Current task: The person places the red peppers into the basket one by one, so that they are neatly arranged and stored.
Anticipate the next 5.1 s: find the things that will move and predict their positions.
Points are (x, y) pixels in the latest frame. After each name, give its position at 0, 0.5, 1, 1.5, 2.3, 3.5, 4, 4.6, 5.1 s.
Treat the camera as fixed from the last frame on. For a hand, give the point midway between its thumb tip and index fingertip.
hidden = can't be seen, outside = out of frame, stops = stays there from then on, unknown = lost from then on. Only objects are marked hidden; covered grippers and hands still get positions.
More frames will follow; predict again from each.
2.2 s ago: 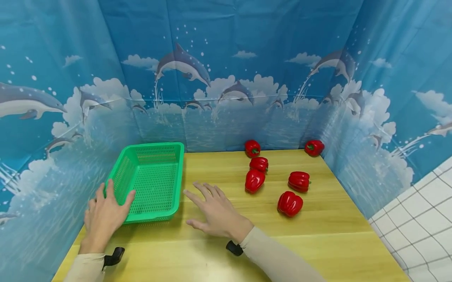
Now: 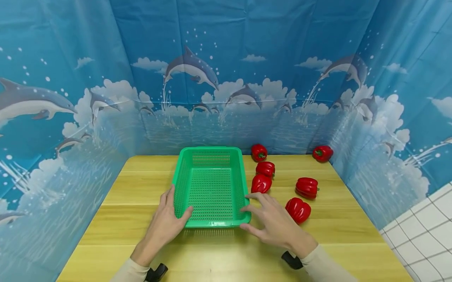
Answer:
red bell pepper: (298, 210) (298, 210) (298, 210) (296, 210) (292, 212) (244, 166) (219, 159) (200, 163) (194, 165)
right hand: (248, 218) (283, 199) (303, 200) (300, 203) (295, 204) (247, 163) (222, 157) (205, 163) (204, 163)

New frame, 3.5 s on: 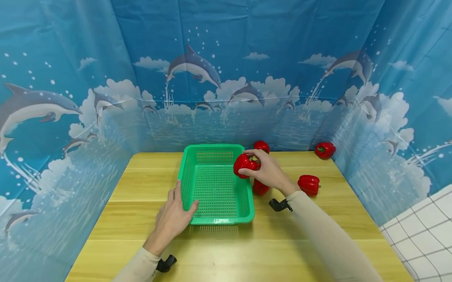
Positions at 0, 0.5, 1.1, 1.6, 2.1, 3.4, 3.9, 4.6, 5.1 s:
red bell pepper: (246, 165) (221, 157) (203, 160) (198, 163) stops
red bell pepper: (261, 187) (261, 187) (261, 187) (261, 187) hidden (262, 187) (263, 184) (257, 162) (238, 157)
right hand: (249, 161) (224, 155) (208, 160) (207, 160) (223, 159) (269, 181) (270, 179) (266, 158) (247, 156)

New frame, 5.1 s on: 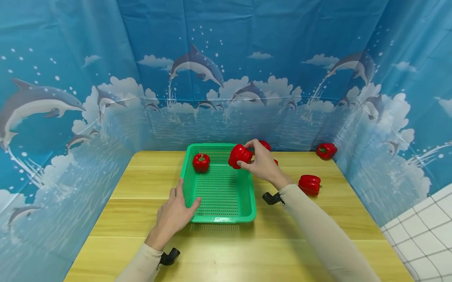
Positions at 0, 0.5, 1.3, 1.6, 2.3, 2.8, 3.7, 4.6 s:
red bell pepper: (240, 156) (226, 156) (217, 160) stops
right hand: (249, 155) (232, 153) (222, 159) (223, 160) (222, 159) (223, 158) (234, 152) (264, 154)

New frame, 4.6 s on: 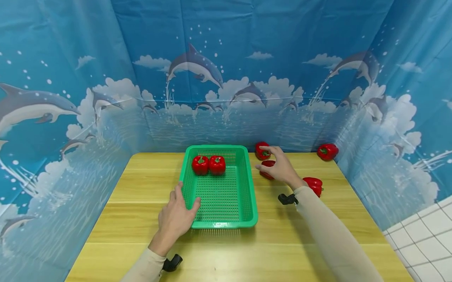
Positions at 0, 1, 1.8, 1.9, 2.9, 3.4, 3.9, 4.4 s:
red bell pepper: (268, 169) (269, 168) (269, 168) (269, 168) (269, 168) (267, 164) (263, 158) (258, 154)
right hand: (265, 156) (275, 164) (275, 166) (275, 166) (275, 166) (274, 163) (270, 157) (265, 153)

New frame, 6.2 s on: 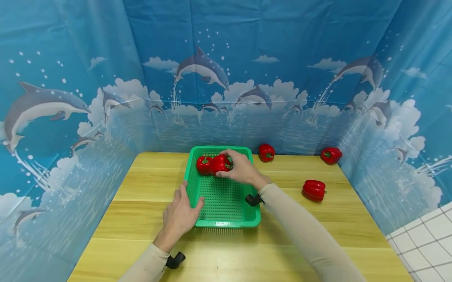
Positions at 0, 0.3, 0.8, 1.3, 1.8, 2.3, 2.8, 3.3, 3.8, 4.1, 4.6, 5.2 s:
red bell pepper: (220, 164) (214, 169) (208, 176) (203, 178) stops
right hand: (224, 164) (218, 168) (211, 176) (210, 178) (216, 174) (232, 160) (259, 153) (274, 151) (275, 152) (274, 151) (274, 151) (275, 155)

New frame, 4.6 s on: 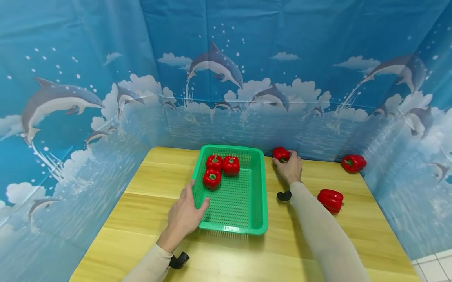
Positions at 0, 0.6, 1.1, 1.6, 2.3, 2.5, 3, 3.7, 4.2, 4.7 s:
red bell pepper: (281, 155) (281, 161) (279, 162) (277, 162) (261, 162) (255, 163) (245, 166) (233, 172) (230, 174) (230, 179)
right hand: (288, 155) (289, 159) (287, 160) (284, 159) (268, 161) (262, 162) (251, 164) (239, 171) (235, 174) (235, 178)

